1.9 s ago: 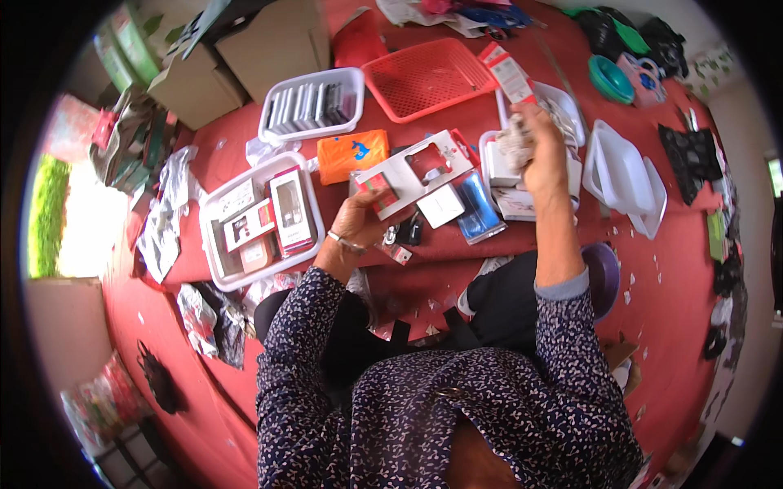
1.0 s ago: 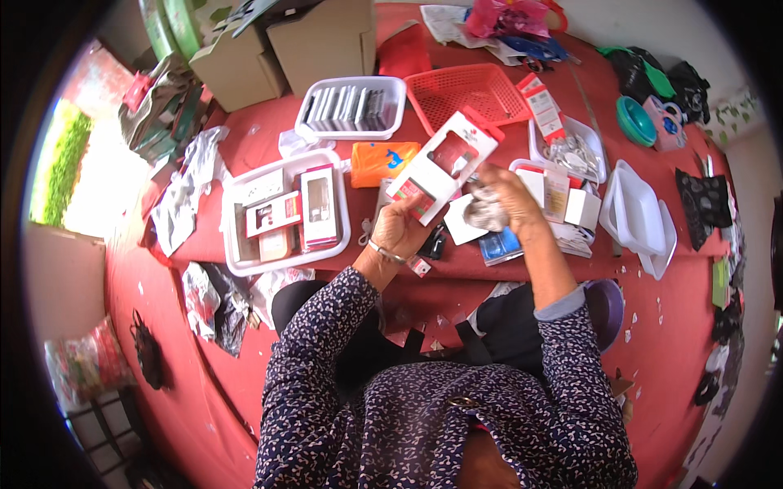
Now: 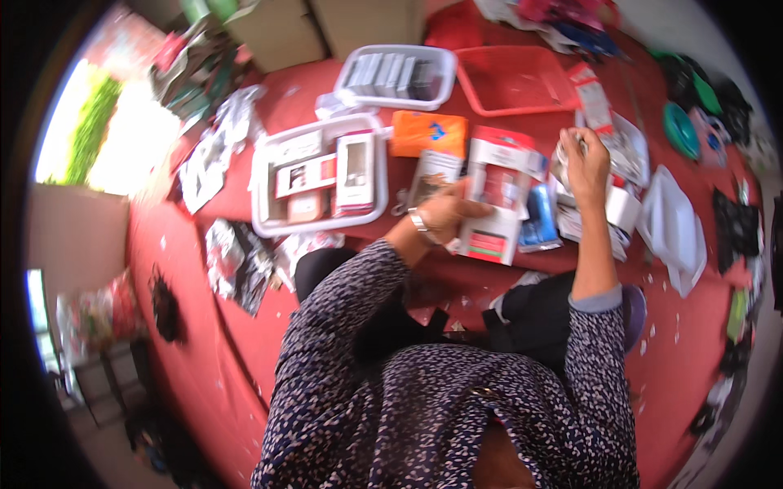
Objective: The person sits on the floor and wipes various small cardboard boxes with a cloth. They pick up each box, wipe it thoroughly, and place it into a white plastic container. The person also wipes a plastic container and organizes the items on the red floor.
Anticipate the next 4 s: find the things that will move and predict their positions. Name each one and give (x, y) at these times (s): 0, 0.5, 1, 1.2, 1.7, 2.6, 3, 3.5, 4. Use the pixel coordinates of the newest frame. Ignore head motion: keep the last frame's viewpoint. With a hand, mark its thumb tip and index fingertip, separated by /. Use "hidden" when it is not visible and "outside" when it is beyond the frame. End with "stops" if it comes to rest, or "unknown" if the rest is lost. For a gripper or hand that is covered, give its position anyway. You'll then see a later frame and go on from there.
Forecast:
crumpled off-white cloth: (564, 161) (507, 185) (481, 197) (555, 167) (543, 209) (580, 162) (561, 178) (489, 183) (527, 152)
red and white USB cable box: (495, 196) (462, 163) (458, 147) (466, 154) (469, 177) (506, 188) (489, 182) (516, 217) (502, 217)
left hand: (491, 210)/(498, 190) (459, 169)/(464, 155) (460, 157)/(464, 141) (458, 157)/(460, 143) (420, 129)/(457, 128) (445, 143)/(481, 146) (466, 159)/(478, 148) (494, 196)/(503, 174) (483, 209)/(497, 175)
right hand: (560, 136)/(563, 139) (496, 172)/(501, 175) (478, 184)/(488, 178) (547, 149)/(553, 154) (522, 204)/(517, 200) (587, 136)/(591, 126) (565, 157)/(560, 147) (518, 148)/(509, 142) (542, 144)/(538, 135)

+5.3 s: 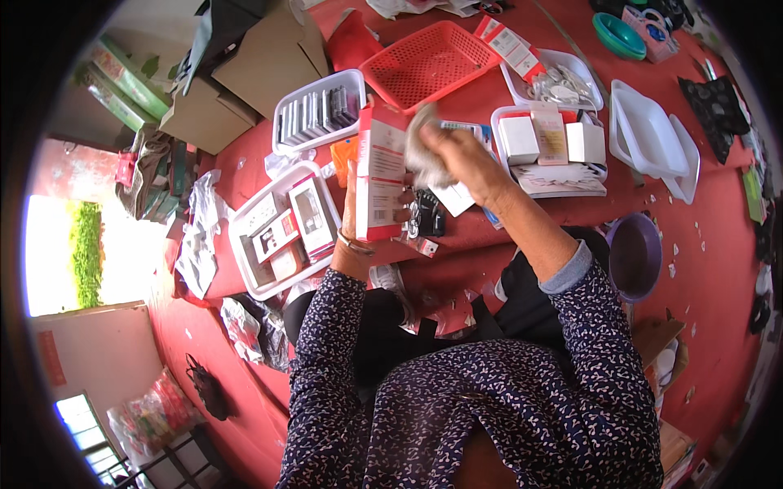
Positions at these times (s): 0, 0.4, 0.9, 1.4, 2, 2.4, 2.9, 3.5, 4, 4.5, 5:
crumpled off-white cloth: (423, 149) (397, 154) (468, 118) (487, 101) (467, 107) (442, 126) (416, 164) (429, 192) (429, 190) (430, 199) (430, 179)
red and white USB cable box: (383, 171) (403, 180) (398, 174) (411, 182) (410, 192) (430, 208) (389, 178) (269, 231) (289, 260) (299, 259) (286, 260)
left hand: (348, 164)/(401, 163) (360, 172)/(408, 162) (358, 170)/(414, 150) (385, 197)/(430, 164) (396, 219)/(434, 169) (410, 226)/(445, 188) (367, 187)/(391, 159) (256, 220)/(246, 232) (269, 265)/(255, 279) (300, 258)/(273, 254) (284, 255)/(258, 240)
right hand: (423, 131)/(414, 150) (408, 166)/(396, 143) (460, 113)/(455, 105) (482, 96)/(474, 80) (470, 111)/(458, 101) (446, 127)/(439, 118) (426, 159)/(410, 147) (422, 179)/(413, 173) (426, 175)/(414, 170) (428, 186)/(415, 182) (426, 167)/(417, 161)

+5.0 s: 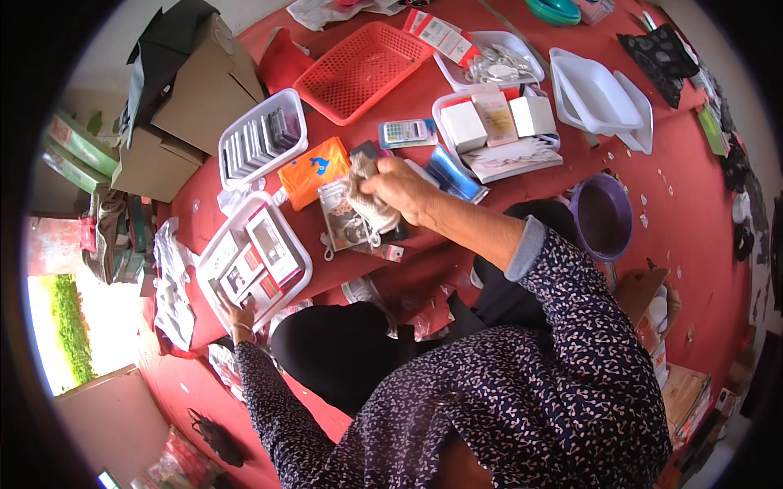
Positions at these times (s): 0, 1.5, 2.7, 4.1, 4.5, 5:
red and white USB cable box: (444, 39) (444, 39) (510, 55) (480, 135) (466, 134) (375, 206)
red and white USB cable box: (420, 24) hidden (501, 36) (480, 138) (467, 138) (461, 156)
left hand: (251, 293)/(223, 283) (416, 255)/(411, 239) (419, 250)/(417, 237) (405, 237)/(403, 229) (407, 204)/(397, 184) (338, 194)/(375, 179)
right hand: (365, 184)/(355, 180) (465, 37)/(464, 13) (511, 56)/(525, 36) (476, 155)/(469, 121) (480, 146)/(460, 105) (385, 235)/(351, 233)

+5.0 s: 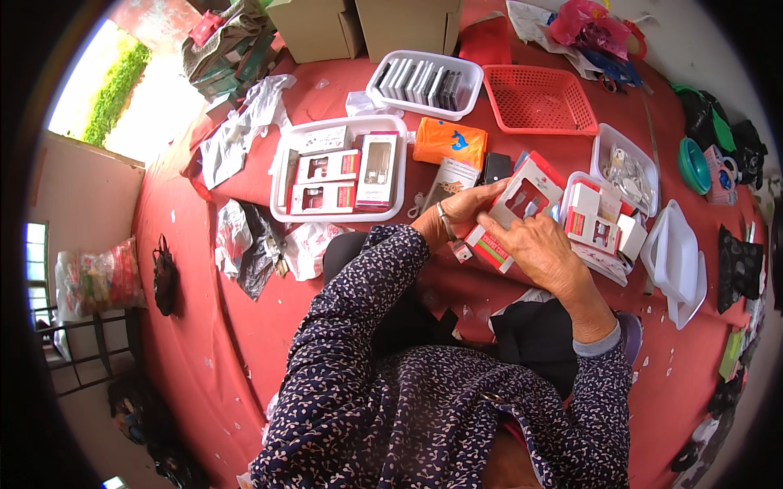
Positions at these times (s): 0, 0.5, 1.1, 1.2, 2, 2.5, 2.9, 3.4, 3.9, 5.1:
crumpled off-white cloth: hidden (606, 186) (593, 180) (580, 177) (538, 160) (523, 163) (511, 225) (565, 157) (554, 186) (571, 202)
red and white USB cable box: (515, 210) (517, 201) (515, 210) (511, 208) (508, 222) (502, 221) (495, 179) (509, 197) (520, 200) (488, 157)
left hand: (502, 180)/(524, 191) (502, 187)/(533, 196) (493, 175)/(527, 196) (489, 172)/(522, 193) (494, 181)/(524, 208) (486, 170)/(517, 186) (465, 157)/(508, 168) (499, 186)/(523, 196) (509, 203)/(526, 191) (466, 144)/(487, 146)
right hand: (511, 236)/(487, 215) (590, 180)/(599, 170) (613, 147)/(605, 155) (606, 145)/(595, 152) (549, 162)/(549, 146) (522, 159)/(534, 153) (513, 227)/(514, 216) (566, 161)/(575, 152) (555, 181)/(565, 172) (582, 170)/(571, 178)

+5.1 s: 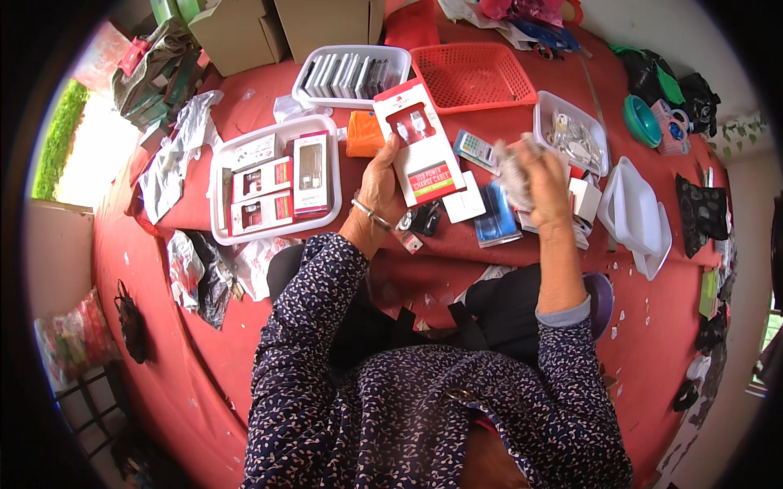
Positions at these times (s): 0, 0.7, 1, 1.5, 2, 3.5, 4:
crumpled off-white cloth: (514, 175) (420, 221) (442, 192) (507, 145) (455, 169) (461, 193) (463, 194)
red and white USB cable box: (418, 142) (424, 154) (439, 163) (451, 192) (457, 200) (229, 180) (255, 178)
left hand: (393, 132)/(416, 131) (395, 134)/(435, 140) (402, 142)/(448, 147) (444, 167)/(465, 183) (466, 227)/(471, 175) (229, 163)/(224, 186) (253, 193)/(238, 205)
right hand: (522, 140)/(511, 150) (411, 226)/(428, 206) (437, 193)/(445, 177) (502, 130)/(509, 124) (459, 171)/(460, 165) (453, 174)/(455, 183) (451, 177)/(456, 183)

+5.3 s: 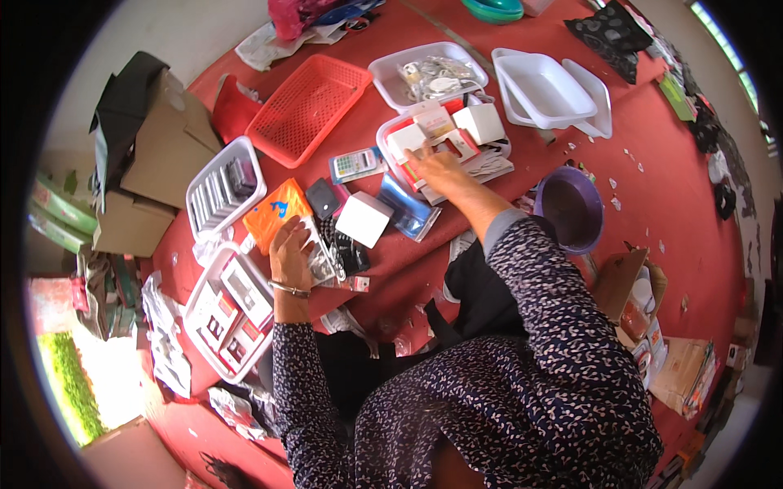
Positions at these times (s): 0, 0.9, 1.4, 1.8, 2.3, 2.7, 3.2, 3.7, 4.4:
crumpled off-white cloth: hidden hidden hidden (364, 159) (298, 213) (320, 204) (327, 203) (323, 240) (312, 262)
red and white USB cable box: (443, 155) (356, 179) (324, 230) (305, 241) (316, 236) (308, 236) (287, 241) (324, 244) (315, 243)
left hand: (300, 230)/(299, 217) (298, 218)/(329, 215) (285, 237)/(321, 207) (274, 233)/(326, 202) (280, 226)/(325, 198) (279, 227)/(322, 202) (298, 241)/(304, 209) (328, 245)/(341, 221) (296, 238)/(316, 217)
right hand: (426, 163)/(409, 148) (356, 221)/(332, 205) (339, 283)/(300, 283) (365, 111)/(355, 130) (301, 168)/(281, 173) (333, 118)/(289, 144) (354, 129)/(366, 162) (322, 141)/(311, 167) (339, 228)/(311, 218)

